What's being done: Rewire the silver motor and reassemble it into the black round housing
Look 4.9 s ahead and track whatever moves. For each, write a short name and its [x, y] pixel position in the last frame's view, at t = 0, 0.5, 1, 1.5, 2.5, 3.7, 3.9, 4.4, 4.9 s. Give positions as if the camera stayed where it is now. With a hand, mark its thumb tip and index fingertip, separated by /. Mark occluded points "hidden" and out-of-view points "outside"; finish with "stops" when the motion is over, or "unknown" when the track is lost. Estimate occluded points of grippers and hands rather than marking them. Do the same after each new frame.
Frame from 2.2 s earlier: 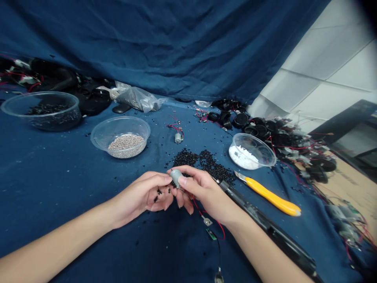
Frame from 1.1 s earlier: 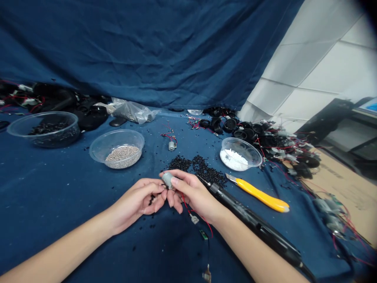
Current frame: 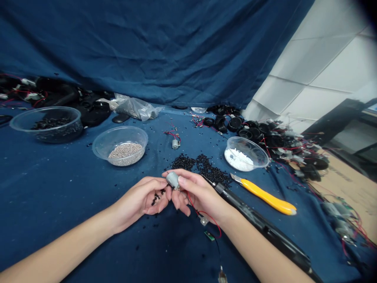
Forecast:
silver motor with red and black wires: [173, 180] [172, 180] [178, 174] [175, 176] [174, 178] [191, 166] [191, 169] [199, 160] [195, 181]
left hand: [169, 184]/[169, 201] [170, 184]/[169, 199] [170, 179]/[176, 176] [174, 185]/[175, 193] [172, 189]/[171, 192] [163, 196]/[165, 196] [165, 197]/[167, 197] [167, 195]/[164, 198] [168, 193]/[164, 204]
right hand: [175, 177]/[164, 178] [175, 177]/[164, 175] [182, 171]/[169, 170] [175, 177]/[167, 172] [174, 178]/[166, 174] [193, 165]/[189, 151] [195, 166]/[187, 156] [209, 166]/[189, 156] [197, 187]/[182, 180]

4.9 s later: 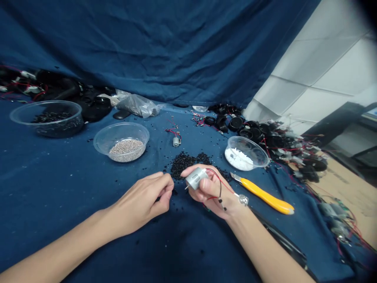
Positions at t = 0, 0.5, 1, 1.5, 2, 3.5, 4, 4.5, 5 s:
silver motor with red and black wires: [196, 178] [187, 180] [187, 180] [183, 183] [189, 184] [190, 175] [190, 180] [186, 182] [179, 192]
tiny white plastic piece: [169, 189] [175, 184] hidden hidden hidden hidden [174, 184] hidden hidden
left hand: [169, 190]/[164, 200] [176, 186]/[174, 185] [176, 186]/[174, 183] [179, 191]/[173, 177] [186, 229]/[193, 219] [179, 195]/[178, 196] [175, 185]/[174, 185] [181, 194]/[177, 190] [174, 194]/[173, 198]
right hand: [199, 184]/[183, 177] [177, 188]/[177, 178] [175, 189]/[178, 178] [172, 197]/[177, 187] [182, 192]/[180, 185] [187, 171]/[184, 176] [178, 179]/[182, 180] [172, 187]/[181, 183] [170, 198]/[178, 194]

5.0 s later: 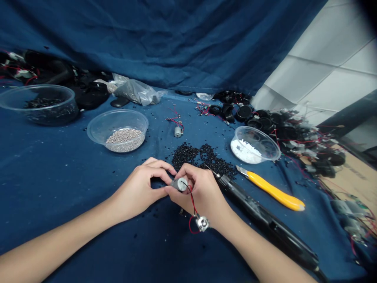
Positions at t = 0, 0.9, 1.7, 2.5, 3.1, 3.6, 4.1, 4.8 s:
silver motor with red and black wires: [180, 185] [181, 185] [181, 185] [178, 185] [178, 184] [180, 184] [180, 183] [189, 173]
left hand: [174, 187]/[173, 191] [168, 190]/[175, 193] [163, 189]/[168, 194] [168, 192]/[168, 196] [168, 191]/[168, 196] [167, 191]/[164, 196] [164, 191]/[163, 196] [171, 183]/[173, 188]
right hand: [170, 191]/[179, 187] [172, 192]/[181, 190] [172, 192]/[182, 190] [172, 195]/[179, 196] [173, 191]/[174, 197] [170, 188]/[178, 194] [174, 189]/[178, 195] [184, 170]/[183, 182]

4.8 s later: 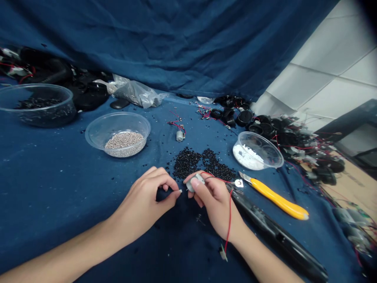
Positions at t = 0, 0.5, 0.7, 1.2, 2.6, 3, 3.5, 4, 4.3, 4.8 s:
silver motor with red and black wires: [195, 182] [193, 183] [193, 185] [189, 183] [185, 191] [183, 190] [181, 191] [181, 190] [181, 192] [193, 185]
left hand: [175, 192]/[177, 197] [176, 190]/[179, 194] [177, 191]/[179, 196] [178, 195]/[175, 200] [174, 198]/[175, 200] [173, 198]/[172, 202] [170, 197]/[173, 201] [173, 198]/[171, 202] [175, 198]/[173, 202] [181, 195]/[178, 199]
right hand: [190, 179]/[189, 192] [189, 178]/[187, 191] [187, 180]/[185, 191] [180, 189]/[183, 196] [177, 196]/[179, 200] [177, 195]/[177, 200] [176, 196]/[175, 202] [176, 194]/[179, 200] [175, 195]/[178, 203] [187, 183]/[187, 193]

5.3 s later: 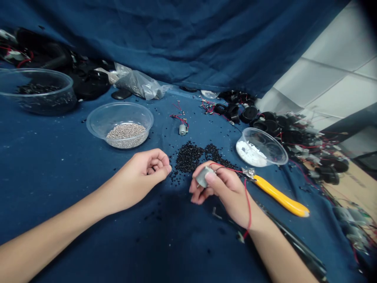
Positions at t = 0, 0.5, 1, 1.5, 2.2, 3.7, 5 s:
silver motor with red and black wires: [205, 177] [222, 176] [194, 183] [187, 199] [187, 188] stops
left hand: [173, 167]/[167, 172] [176, 172]/[170, 179] [175, 192]/[178, 197] [174, 192]/[175, 195] [173, 193]/[172, 197] [170, 195]/[171, 199] [173, 195]/[176, 198]
right hand: [206, 173]/[197, 181] [219, 173]/[205, 182] [186, 186]/[188, 191] [181, 200]/[184, 202] [180, 193]/[182, 194] [182, 190]/[188, 201] [177, 192]/[185, 198]

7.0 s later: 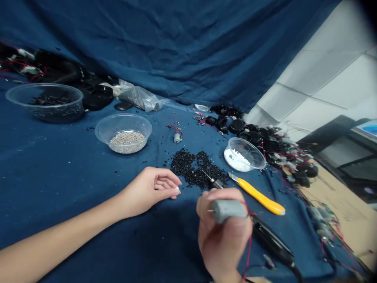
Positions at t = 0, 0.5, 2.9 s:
silver motor with red and black wires: [190, 192] [197, 192] [179, 193]

